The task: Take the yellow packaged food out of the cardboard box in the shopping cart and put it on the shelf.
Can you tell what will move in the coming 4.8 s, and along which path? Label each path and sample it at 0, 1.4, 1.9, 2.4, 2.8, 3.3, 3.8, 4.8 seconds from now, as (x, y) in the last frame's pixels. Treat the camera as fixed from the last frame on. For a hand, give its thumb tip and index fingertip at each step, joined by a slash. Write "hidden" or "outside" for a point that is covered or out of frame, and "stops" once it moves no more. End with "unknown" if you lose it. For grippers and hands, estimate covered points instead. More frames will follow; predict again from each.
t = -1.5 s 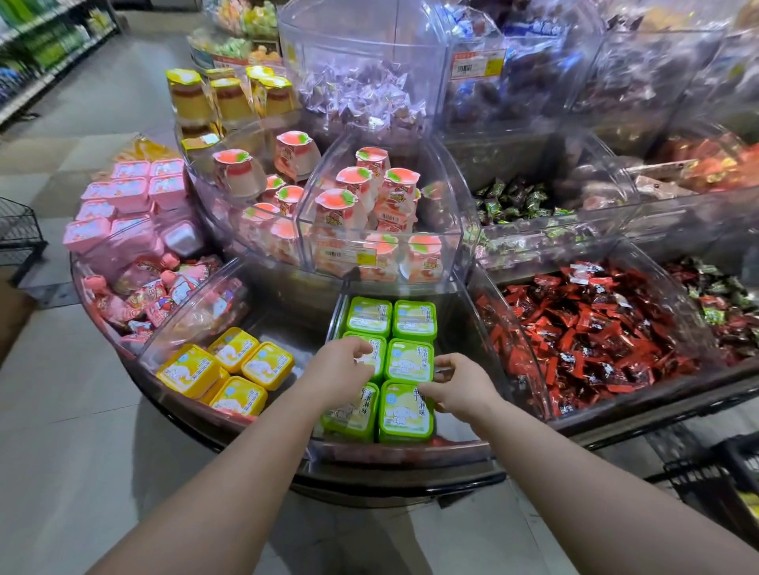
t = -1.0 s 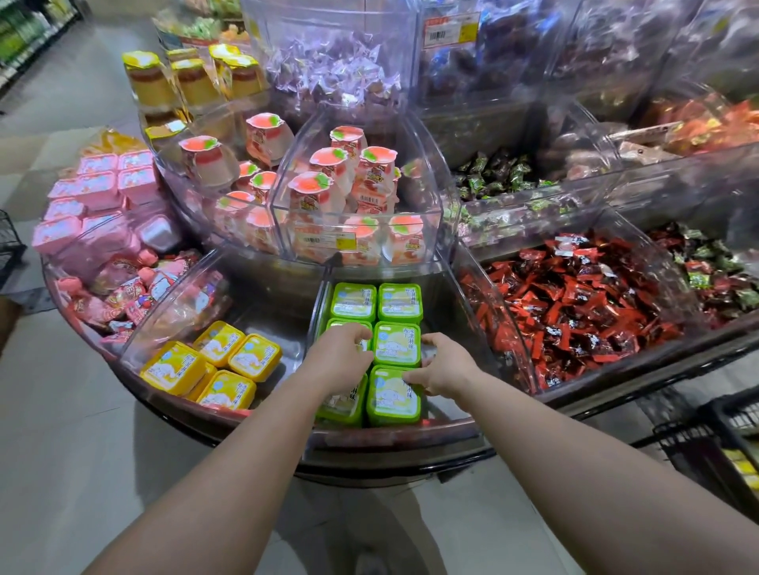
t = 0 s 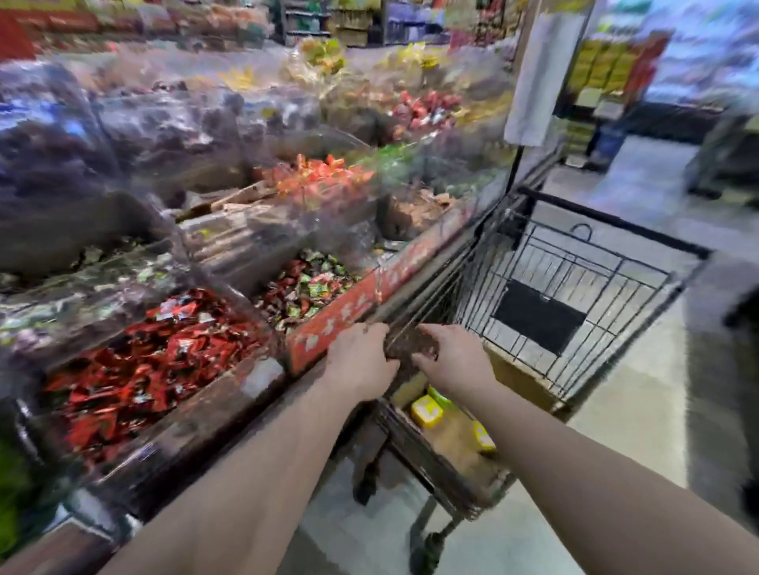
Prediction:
yellow lidded food tub: hidden (448, 382) (450, 392) (450, 400) (415, 351) (116, 486) outside outside
yellow lidded food tub: (485, 437) (485, 437) (485, 437) (482, 414) (446, 345) (200, 444) outside outside
left hand: (399, 360)/(385, 336) (448, 399)/(429, 388) (449, 389)/(444, 390) (448, 397)/(445, 396) (411, 350)/(412, 357) (100, 487)/(123, 488) outside outside
right hand: (409, 355)/(419, 328) (448, 384)/(453, 398) (470, 400)/(467, 394) (488, 415)/(481, 410) (452, 347)/(440, 343) (214, 436)/(200, 427) outside outside

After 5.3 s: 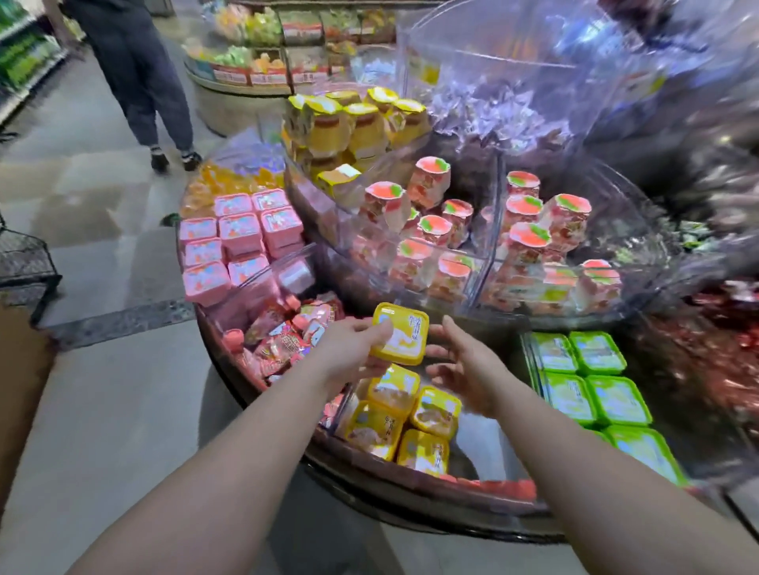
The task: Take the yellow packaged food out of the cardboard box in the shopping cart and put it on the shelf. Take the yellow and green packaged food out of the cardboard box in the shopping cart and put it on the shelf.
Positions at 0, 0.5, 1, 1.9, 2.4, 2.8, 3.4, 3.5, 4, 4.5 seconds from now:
yellow lidded food tub: (400, 333) (442, 393) (437, 410) (438, 410) (438, 410) hidden hidden hidden hidden hidden
left hand: (394, 324)/(393, 335) (411, 362)/(406, 342) (408, 370)/(407, 350) (453, 365)/(441, 337) outside/(730, 415) outside outside outside outside outside
right hand: (437, 323)/(422, 336) (453, 399)/(446, 395) (449, 423)/(450, 417) (467, 386)/(478, 366) outside outside outside outside outside outside

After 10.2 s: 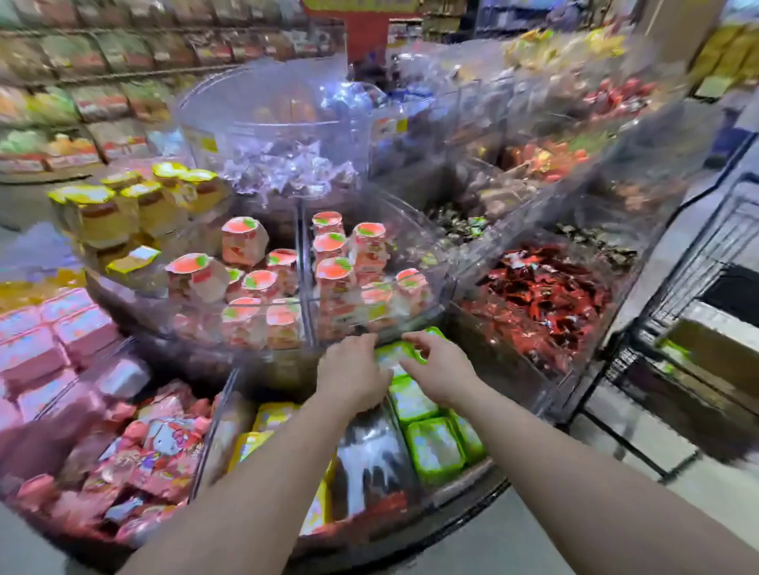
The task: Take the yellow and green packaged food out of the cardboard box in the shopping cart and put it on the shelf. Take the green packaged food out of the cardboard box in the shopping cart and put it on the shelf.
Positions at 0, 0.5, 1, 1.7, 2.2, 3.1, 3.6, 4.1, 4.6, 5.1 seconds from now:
green lidded food tub: hidden hidden (659, 360) (659, 360) (659, 360) (668, 375) (665, 379) (686, 346) (694, 339) (600, 376)
green lidded food tub: (675, 352) (675, 352) (675, 352) (675, 352) (675, 352) (675, 352) (668, 356) (721, 336) (753, 326) (660, 347)
left hand: (393, 367)/(375, 338) outside/(725, 351) outside (735, 317)/(706, 300) (694, 354)/(663, 342) (688, 375)/(658, 353) (685, 382)/(654, 360) (717, 353)/(678, 327) (750, 355)/(689, 322) (671, 388)/(593, 363)
right hand: (401, 362)/(401, 338) outside outside (758, 327)/(756, 326) (684, 363)/(682, 365) (686, 346)/(686, 362) (673, 366)/(674, 369) (732, 349)/(729, 347) outside/(745, 329) (672, 361)/(646, 339)

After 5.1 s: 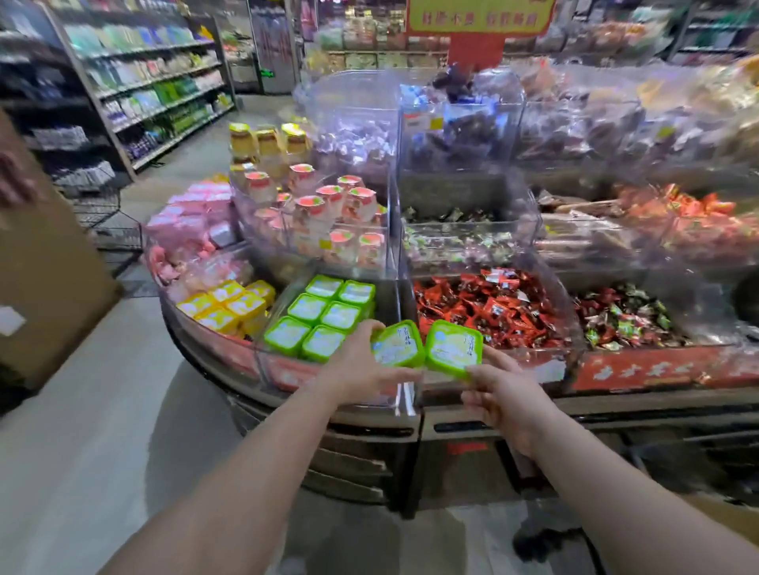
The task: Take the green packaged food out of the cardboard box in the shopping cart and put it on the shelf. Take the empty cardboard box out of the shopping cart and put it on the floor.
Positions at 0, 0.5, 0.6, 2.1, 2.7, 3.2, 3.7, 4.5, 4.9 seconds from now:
green lidded food tub: (397, 346) (286, 285) (286, 289) (322, 273) stops
green lidded food tub: (454, 349) (333, 278) (327, 275) (352, 279) stops
open brown cardboard box: (723, 522) (723, 522) (723, 522) (723, 522) (723, 522) (723, 522) (723, 522) outside outside
left hand: (418, 372)/(385, 324) (288, 301)/(281, 267) (287, 302)/(281, 270) (312, 301)/(315, 266) (326, 287)/(324, 256) (582, 441)/(571, 374) outside outside/(734, 475) outside/(682, 547)
right hand: (464, 372)/(464, 346) (337, 296)/(352, 283) (331, 292)/(345, 284) (366, 289)/(372, 286) (374, 290)/(382, 306) (626, 457)/(654, 432) outside outside outside

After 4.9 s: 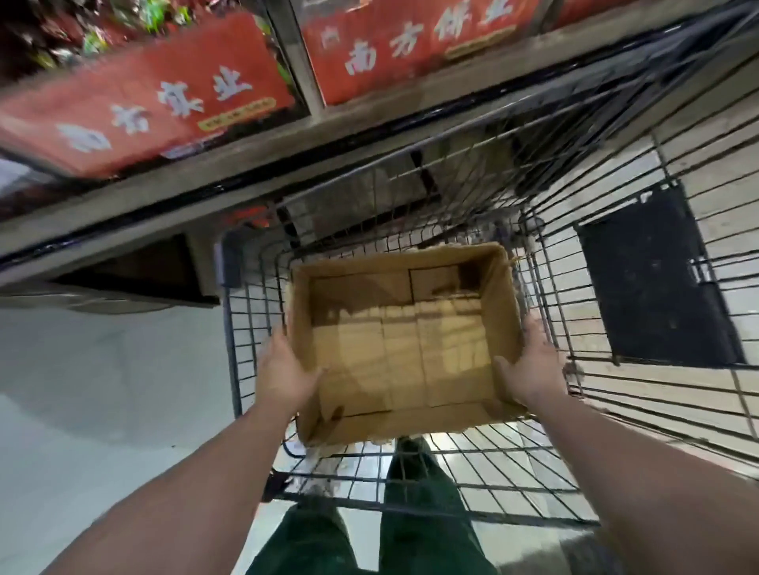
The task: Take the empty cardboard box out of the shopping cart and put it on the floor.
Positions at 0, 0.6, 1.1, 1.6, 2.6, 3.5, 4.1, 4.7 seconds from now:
open brown cardboard box: (403, 344) (436, 321) outside outside outside outside outside outside
left hand: (335, 367)/(290, 323) (343, 382)/(279, 329) outside unknown
right hand: (495, 357)/(530, 314) (538, 343)/(590, 303) unknown

